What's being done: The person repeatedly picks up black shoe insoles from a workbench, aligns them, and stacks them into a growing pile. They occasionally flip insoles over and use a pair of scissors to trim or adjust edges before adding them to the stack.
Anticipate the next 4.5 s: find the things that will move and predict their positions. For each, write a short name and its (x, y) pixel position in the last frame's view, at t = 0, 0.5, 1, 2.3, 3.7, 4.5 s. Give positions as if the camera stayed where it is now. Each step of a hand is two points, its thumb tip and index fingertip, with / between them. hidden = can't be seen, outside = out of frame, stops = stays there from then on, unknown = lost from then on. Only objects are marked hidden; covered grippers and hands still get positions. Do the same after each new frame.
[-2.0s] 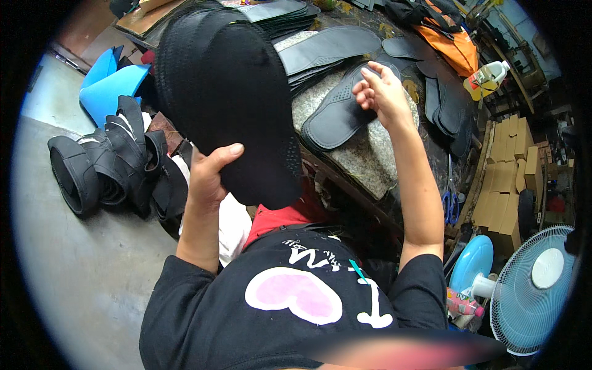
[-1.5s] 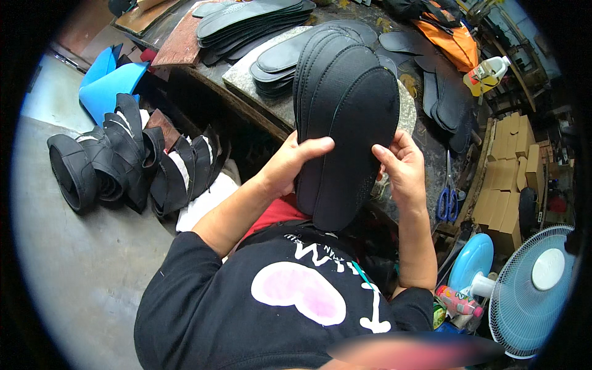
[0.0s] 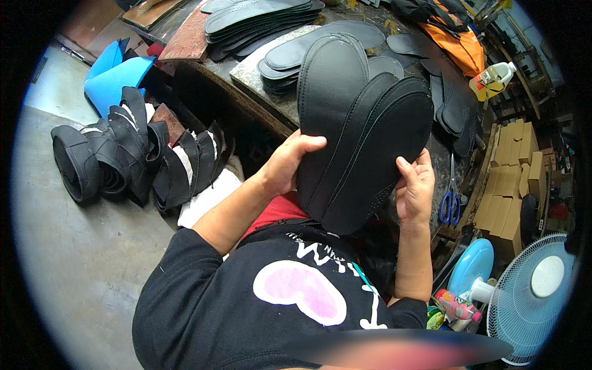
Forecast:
stack of black insoles: (352, 134) (346, 124) (340, 116) (281, 55) (364, 101) (369, 136)
small bunch of black insoles: hidden hidden hidden (387, 137) (424, 161) (402, 173)
left hand: (324, 141)/(341, 130) (313, 124)/(326, 116) (315, 127)/(325, 116) (272, 54)/(278, 38) (350, 135)/(354, 117) (347, 139)/(359, 146)
right hand: (399, 158)/(408, 139) (396, 156)/(405, 137) (389, 148)/(401, 130) (408, 130)/(414, 115) (441, 165)/(446, 148) (420, 176)/(430, 162)

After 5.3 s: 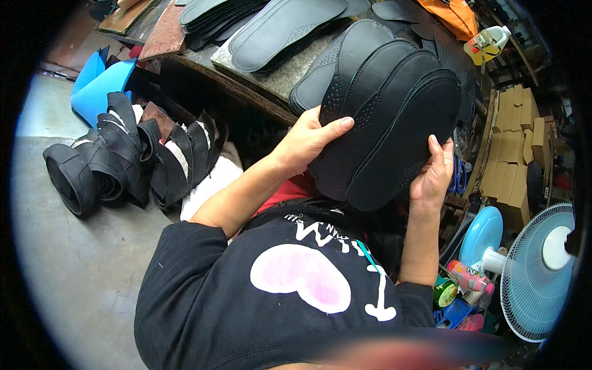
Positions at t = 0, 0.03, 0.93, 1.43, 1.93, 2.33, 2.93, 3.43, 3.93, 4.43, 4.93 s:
stack of black insoles: (370, 106) (370, 107) (315, 79) (277, 59) (312, 81) (319, 84) (350, 98) (340, 95) (328, 97) (323, 99) (297, 69)
small bunch of black insoles: (407, 139) (407, 139) (440, 116) (462, 95) (452, 70) stops
black insole: hidden hidden hidden hidden hidden hidden hidden hidden hidden (376, 119) (407, 136)
left hand: (350, 121)/(357, 116) (351, 123)/(357, 115) (291, 117)/(291, 97) (256, 102)/(249, 78) (290, 106)/(294, 93) (298, 115)/(303, 101) (314, 121)/(325, 115) (308, 133)/(314, 117) (294, 133)/(303, 119) (306, 129)/(306, 97) (283, 85)/(279, 57)
right hand: (431, 138)/(438, 124) (431, 137)/(438, 124) (459, 121)/(462, 110) (482, 97)/(483, 88) (378, 61)/(366, 56) (369, 75)/(374, 58) (397, 92)/(400, 76) (413, 99)/(403, 87) (378, 104)/(374, 93) (404, 116)/(406, 98) (432, 135)/(433, 119)

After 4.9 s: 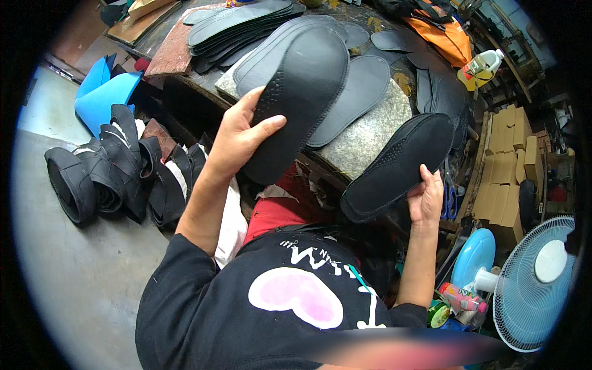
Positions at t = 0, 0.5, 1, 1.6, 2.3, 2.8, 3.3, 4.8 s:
stack of black insoles: (298, 102) (289, 57) (289, 57) hidden hidden hidden hidden hidden
black insole: (400, 166) (396, 166) (379, 138) (346, 99) stops
black insole: hidden hidden (365, 106) (280, 54) (309, 40) (296, 49) stops
bunch of black insoles with teal backing: (239, 20) (239, 20) (239, 20) (239, 20) (239, 20) (239, 20) (245, 19) (400, 179)
left hand: (284, 119)/(281, 90) (338, 106)/(333, 65) (342, 117)/(349, 95) (264, 45)/(265, 30) (322, 70)/(308, 22) (251, 31)/outside (230, 48)/(226, 11) (378, 203)/(384, 193)
right hand: (424, 165)/(425, 149) (422, 164)/(423, 147) (409, 145)/(405, 141) (384, 99)/(386, 109) (391, 104)/(394, 101) (395, 105)/(397, 102) (395, 105)/(397, 100) (408, 182)/(415, 163)

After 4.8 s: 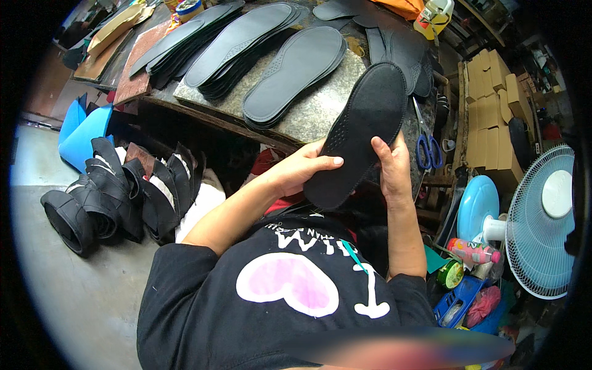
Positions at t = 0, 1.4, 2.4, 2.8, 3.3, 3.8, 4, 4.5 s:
bunch of black insoles with teal backing: (361, 134) (363, 137) (363, 124) (358, 135) (345, 136) (349, 145) stops
blue-handled scissors: (426, 141) (426, 141) (425, 142) (426, 141) (442, 162) (437, 192) (441, 194) (404, 161)
left hand: (343, 163)/(353, 154) (331, 150)/(337, 135) (340, 156)/(339, 123) (322, 166)/(328, 141) (301, 166)/(309, 141) (295, 164)/(316, 140) (293, 164)/(315, 141) (315, 177)/(320, 151)
right hand: (374, 137)/(379, 117) (386, 155)/(393, 135) (416, 147)/(417, 142) (425, 153)/(437, 147) (434, 185)/(435, 174) (431, 221)/(445, 196) (440, 217)/(447, 206) (409, 159)/(421, 157)

